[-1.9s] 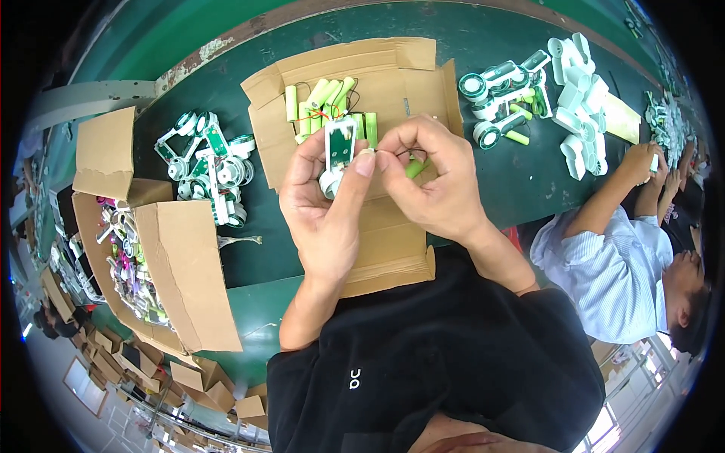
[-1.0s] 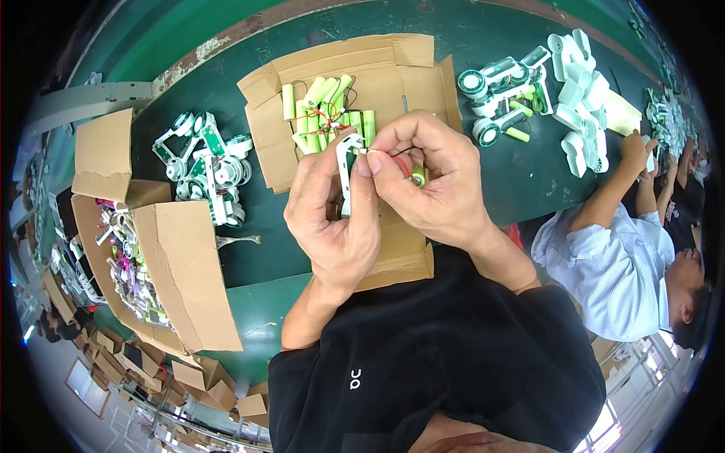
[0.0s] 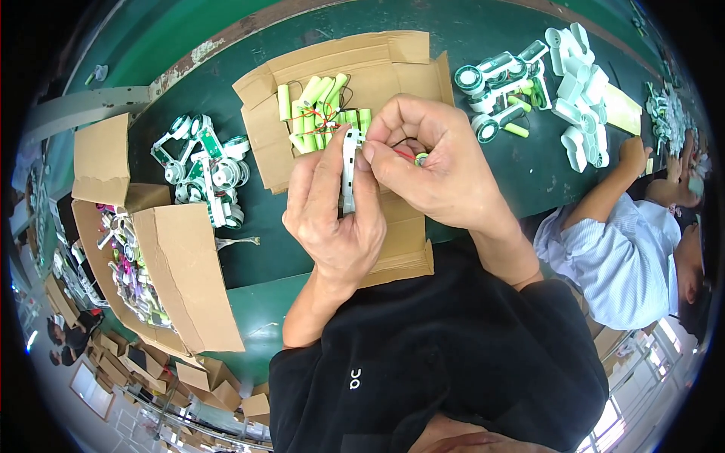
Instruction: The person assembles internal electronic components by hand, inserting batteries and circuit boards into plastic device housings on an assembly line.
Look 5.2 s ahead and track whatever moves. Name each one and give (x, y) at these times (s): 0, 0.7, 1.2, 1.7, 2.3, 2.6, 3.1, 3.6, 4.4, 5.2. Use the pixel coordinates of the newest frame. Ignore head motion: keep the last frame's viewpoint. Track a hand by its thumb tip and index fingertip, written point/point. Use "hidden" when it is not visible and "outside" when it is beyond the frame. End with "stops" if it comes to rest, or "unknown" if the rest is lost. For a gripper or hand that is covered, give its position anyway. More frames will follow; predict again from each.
white fan housing with green circuit board: (350, 170) (437, 101) (492, 104) stops
white fan housing with green circuit board: hidden hidden (225, 161) (224, 191) (324, 208) (332, 195) (336, 186) (308, 165) (336, 167) (345, 175)
green battery with wires: hidden (407, 137) (407, 137) (399, 139) (391, 150) (387, 157) hidden hidden (412, 164) (419, 158)
left hand: (361, 157)/(345, 126) (307, 149)/(265, 118) (213, 182)/(202, 165) (207, 188)/(201, 169) (290, 169)/(298, 131) (312, 163)/(309, 124) (373, 166)/(365, 148) (284, 151)/(264, 117) (344, 156)/(343, 140) (356, 158)/(343, 142)
right hand: (368, 152)/(371, 149) (470, 107)/(470, 104) (479, 117)/(487, 93) (430, 143)/(427, 134) (408, 164)/(420, 160) (393, 154)/(385, 141) (388, 157)/(390, 146) (377, 204)/(376, 199) (362, 161)/(373, 155) (365, 160)/(378, 156)

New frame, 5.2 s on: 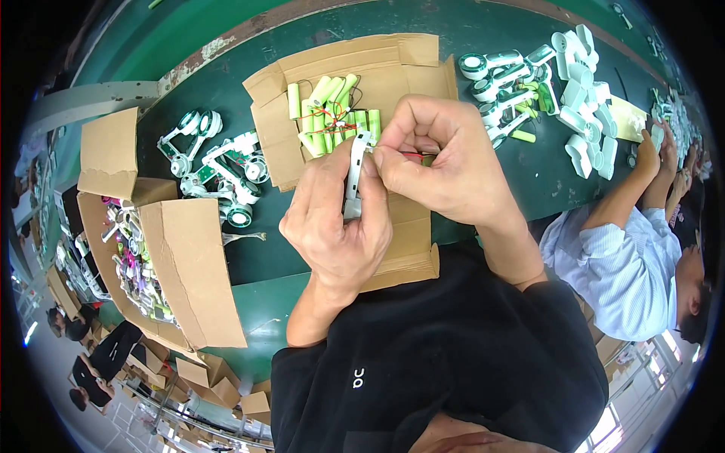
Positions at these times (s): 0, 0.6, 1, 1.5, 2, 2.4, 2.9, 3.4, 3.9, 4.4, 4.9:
white fan housing with green circuit board: (356, 174) (349, 174) (507, 117) (503, 131) stops
white fan housing with green circuit board: (229, 177) (229, 177) (229, 177) (224, 186) (249, 183) (273, 180) (296, 176) (317, 173) (338, 171) (343, 170) (352, 174)
green battery with wires: (374, 123) (374, 123) (374, 123) (374, 123) (374, 123) (374, 123) (369, 135) (383, 175) (434, 177) (421, 168) (424, 166)
left hand: (366, 159)/(354, 142) (362, 162)/(351, 141) (231, 181)/(219, 184) (222, 179)/(221, 189) (247, 177)/(221, 181) (273, 172)/(227, 160) (315, 162)/(297, 132) (369, 164)/(343, 138) (352, 161)/(345, 130) (357, 163)/(351, 137) (361, 163)/(355, 137)
right hand: (375, 160)/(388, 157) (368, 156)/(379, 154) (540, 97)/(544, 104) (426, 155)/(419, 136) (431, 144)/(423, 134) (386, 155)/(378, 143) (382, 156)/(374, 145) (387, 165)/(382, 153) (385, 165)/(387, 156) (370, 169)/(381, 160) (369, 165)/(383, 162)

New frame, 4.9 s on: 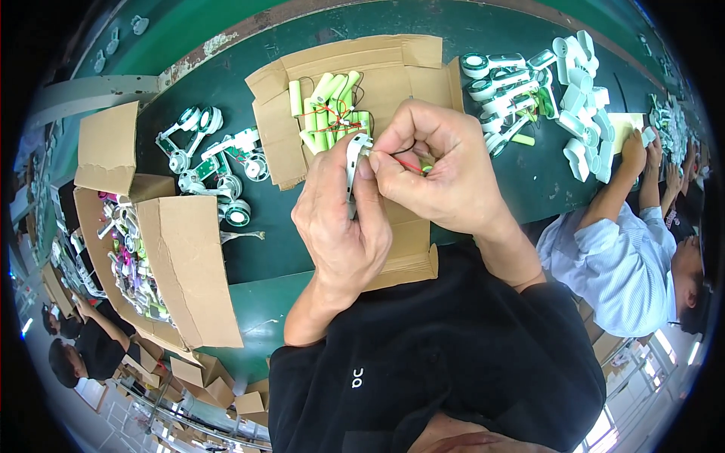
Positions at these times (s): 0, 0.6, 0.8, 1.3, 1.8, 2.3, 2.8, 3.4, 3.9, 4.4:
white fan housing with green circuit board: (353, 172) (448, 120) (511, 119) (511, 135) (511, 135) hidden hidden hidden hidden hidden
green battery with wires: (427, 165) (510, 139) hidden hidden hidden hidden hidden hidden hidden hidden
white fan housing with green circuit board: (233, 145) (233, 145) (233, 145) (217, 158) (197, 199) (244, 180) (332, 173) (340, 168) (353, 165) (342, 164)
green battery with wires: hidden (364, 130) (364, 130) (364, 130) (364, 130) (393, 116) (414, 119) (418, 134) (395, 143) (390, 175)
left hand: (363, 162)/(357, 135) (303, 163)/(271, 132) (225, 171)/(209, 159) (206, 168)/(198, 158) (169, 195)/(171, 174) (222, 174)/(225, 153) (335, 165)/(334, 144) (340, 152)/(344, 133) (360, 150)/(358, 129) (359, 151)/(347, 126)
right hand: (372, 164)/(385, 160) (472, 126)/(477, 120) (543, 100)/(543, 98) (403, 144)/(403, 131) (404, 136)/(401, 122) (407, 145)/(411, 136) (412, 141)/(418, 133) (390, 142)/(381, 131) (397, 130)/(396, 125) (383, 150)/(389, 141)

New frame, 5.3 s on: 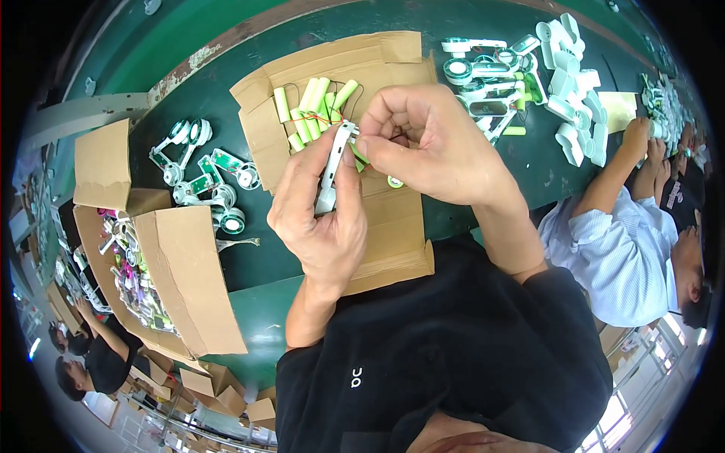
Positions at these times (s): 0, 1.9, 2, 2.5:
white fan housing with green circuit board: (333, 168) (509, 77) (508, 71) (469, 66)
left hand: (347, 156)/(334, 130) (231, 157)/(203, 139) (221, 140)/(197, 115) (447, 103)/(444, 59)
right hand: (367, 148)/(371, 150) (530, 79)/(531, 83) (530, 69)/(534, 70) (484, 67)/(486, 59)

